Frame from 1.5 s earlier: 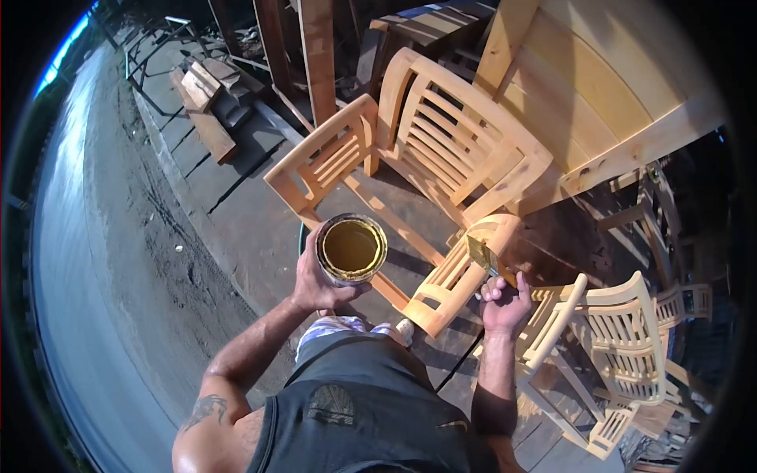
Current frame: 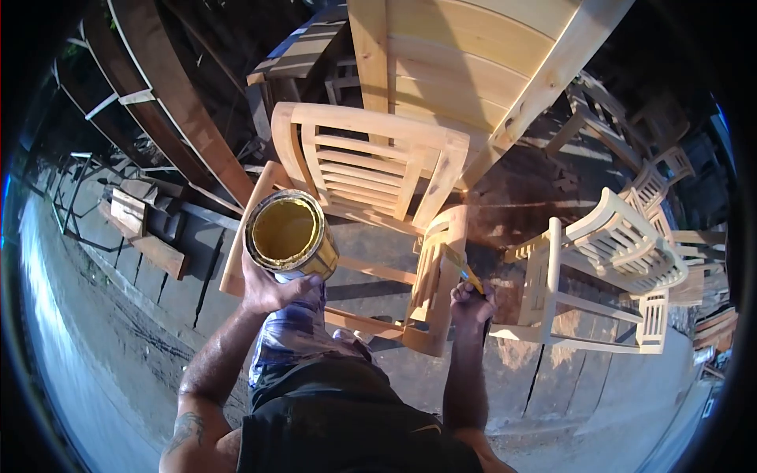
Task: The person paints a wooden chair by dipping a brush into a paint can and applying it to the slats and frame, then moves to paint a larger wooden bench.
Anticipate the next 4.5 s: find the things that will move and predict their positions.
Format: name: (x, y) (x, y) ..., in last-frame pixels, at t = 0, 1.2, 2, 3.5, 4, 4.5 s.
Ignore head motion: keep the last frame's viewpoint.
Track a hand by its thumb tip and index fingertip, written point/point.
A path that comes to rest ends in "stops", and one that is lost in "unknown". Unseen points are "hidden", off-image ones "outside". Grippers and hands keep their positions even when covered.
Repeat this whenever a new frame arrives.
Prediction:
open paint can: (290, 236) (395, 208) (384, 191) stops
yellow paintbrush with black handle tip: (468, 276) (474, 145) (282, 90) (282, 90) (284, 88) (292, 96)
left hand: (318, 281)/(286, 221) (398, 232)/(385, 189) (382, 209)/(374, 173) stops
right hand: (490, 281)/(480, 284) (500, 151)/(489, 144) (283, 81)/(288, 84) (288, 85)/(287, 84) (290, 83)/(289, 83) (297, 90)/(298, 92)

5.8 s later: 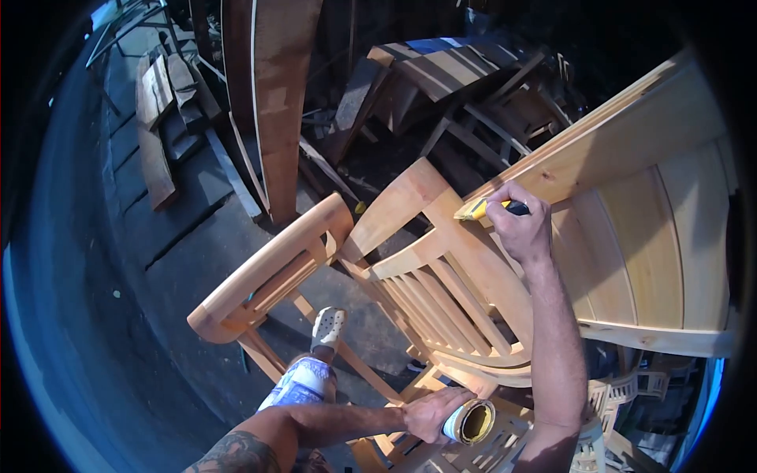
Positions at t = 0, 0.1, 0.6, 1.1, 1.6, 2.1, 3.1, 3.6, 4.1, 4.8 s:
open paint can: (471, 422) (470, 422) (471, 420) (473, 418) (475, 417) (473, 401) (468, 393) (472, 393) (470, 392) (465, 401)
yellow paintbrush with black handle tip: (485, 209) (463, 187) (424, 189) (435, 194) (409, 182) (569, 365) (519, 422) (503, 425) (539, 412) (459, 233)
left hand: (450, 432)/(474, 394) (452, 433)/(476, 395) (451, 432)/(472, 393) (453, 431)/(476, 391) (454, 431)/(478, 389) (454, 416)/(475, 373) (458, 410)/(472, 366) (458, 410)/(472, 366) (457, 408)/(470, 365) (457, 417)/(474, 374)
right hand: (489, 200)/(491, 201) (466, 191)/(473, 187) (424, 197)/(433, 193) (428, 197)/(436, 190) (408, 183)/(419, 181) (588, 375)/(593, 366) (528, 430)/(534, 426) (504, 444)/(512, 435) (554, 433)/(551, 424) (464, 248)/(469, 240)

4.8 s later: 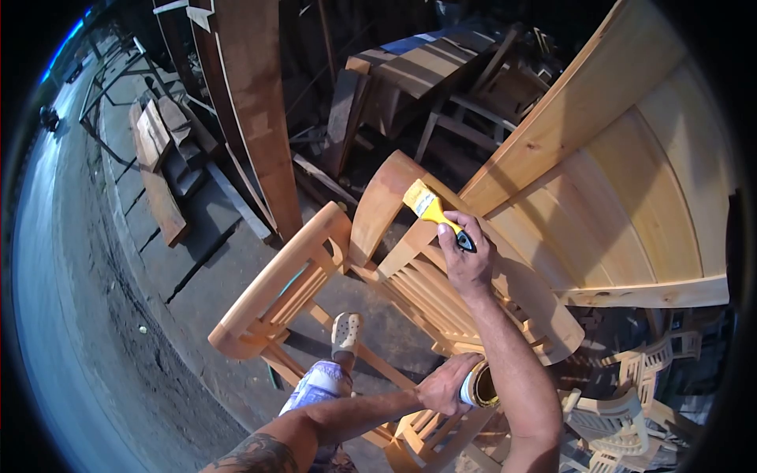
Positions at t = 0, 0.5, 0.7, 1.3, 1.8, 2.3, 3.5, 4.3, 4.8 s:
open paint can: (479, 384) (485, 384) (483, 387) (486, 399) (486, 400) (486, 402) (466, 407) (486, 404) (487, 406)
yellow paintbrush with black handle tip: (436, 214) (499, 250) (450, 209) (571, 359) (464, 239) (545, 319) (509, 291) (580, 356) (581, 361)
left hand: (473, 402)/(484, 356) (472, 402)/(482, 358) (474, 406)/(486, 360) (472, 416)/(489, 373) (462, 426)/(482, 391) (472, 416)/(489, 376) (468, 421)/(488, 382) (472, 420)/(487, 380) (474, 424)/(488, 383)
right hand: (443, 227)/(449, 219) (511, 264)/(511, 256) (461, 219)/(464, 212) (578, 368)/(577, 366) (452, 233)/(460, 235) (555, 328)/(554, 324) (485, 301)/(496, 297) (577, 349)/(581, 347) (586, 365)/(587, 361)

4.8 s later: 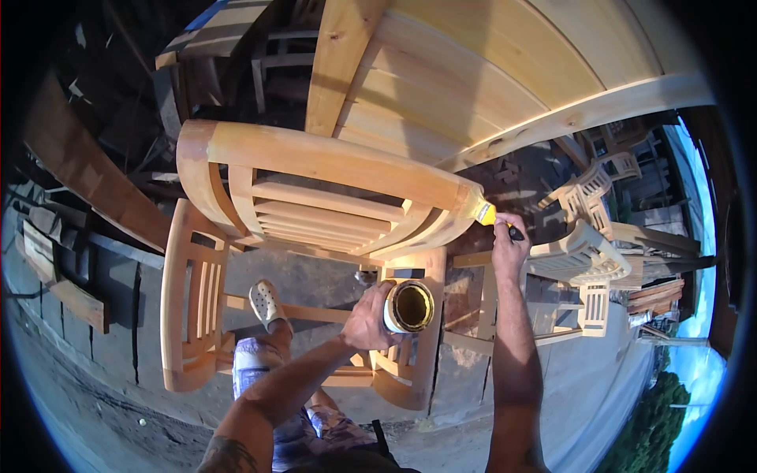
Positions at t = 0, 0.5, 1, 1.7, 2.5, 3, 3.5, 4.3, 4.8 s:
yellow paintbrush with black handle tip: (490, 216) (429, 192) (474, 169) (502, 169) (497, 226) (496, 185) (497, 200) (490, 202) (448, 274)
right hand: (498, 218)/(498, 214) (439, 197)/(436, 196) (466, 169)/(472, 168) (500, 147)/(506, 154) (517, 227)/(511, 230) (505, 159)/(508, 173) (504, 194)/(503, 208) (498, 199)/(497, 212) (451, 272)/(451, 278)

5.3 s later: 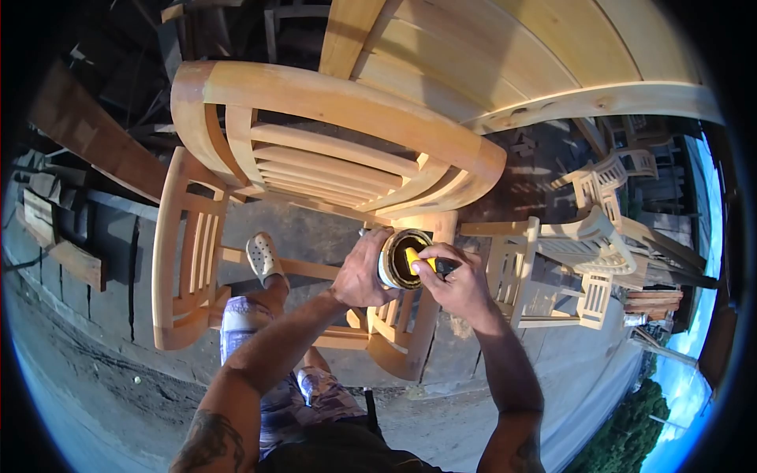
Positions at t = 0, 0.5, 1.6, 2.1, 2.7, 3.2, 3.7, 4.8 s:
open paint can: (406, 259) (400, 249) (389, 239) (386, 236) (385, 238) (394, 243) (397, 250) (398, 249)
yellow paintbrush with black handle tip: (422, 263) (462, 256) (419, 122) (369, 73) (240, 30) (438, 96) (488, 109) (350, 49)
left hand: (401, 280)/(391, 229) (396, 273)/(382, 220) (385, 261)/(366, 210) (383, 261)/(364, 208) (383, 262)/(363, 209) (388, 265)/(373, 214) (392, 272)/(378, 219) (394, 272)/(378, 217)
right hand: (418, 262)/(424, 256) (482, 252)/(482, 252) (463, 126)/(448, 117) (396, 67)/(388, 64) (251, 16)/(254, 21) (462, 86)/(456, 86) (496, 88)/(500, 94) (358, 24)/(366, 43)

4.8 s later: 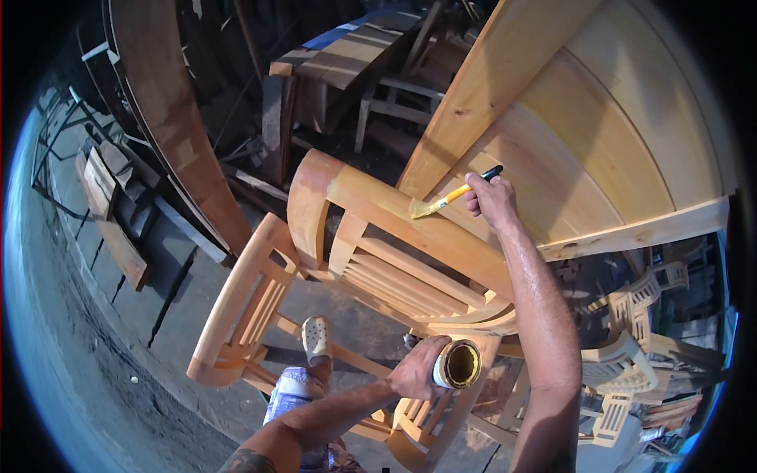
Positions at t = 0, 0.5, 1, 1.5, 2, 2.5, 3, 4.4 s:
yellow paintbrush with black handle tip: (457, 193) (519, 233) (353, 125) (524, 244) (530, 249) (506, 251) (531, 279) (464, 262)
right hand: (468, 173)/(470, 189) (515, 208)/(524, 213) (363, 103)/(369, 121) (538, 229)/(536, 237) (522, 234)/(530, 230) (525, 245)/(521, 247) (525, 270)/(528, 273) (456, 253)/(459, 254)

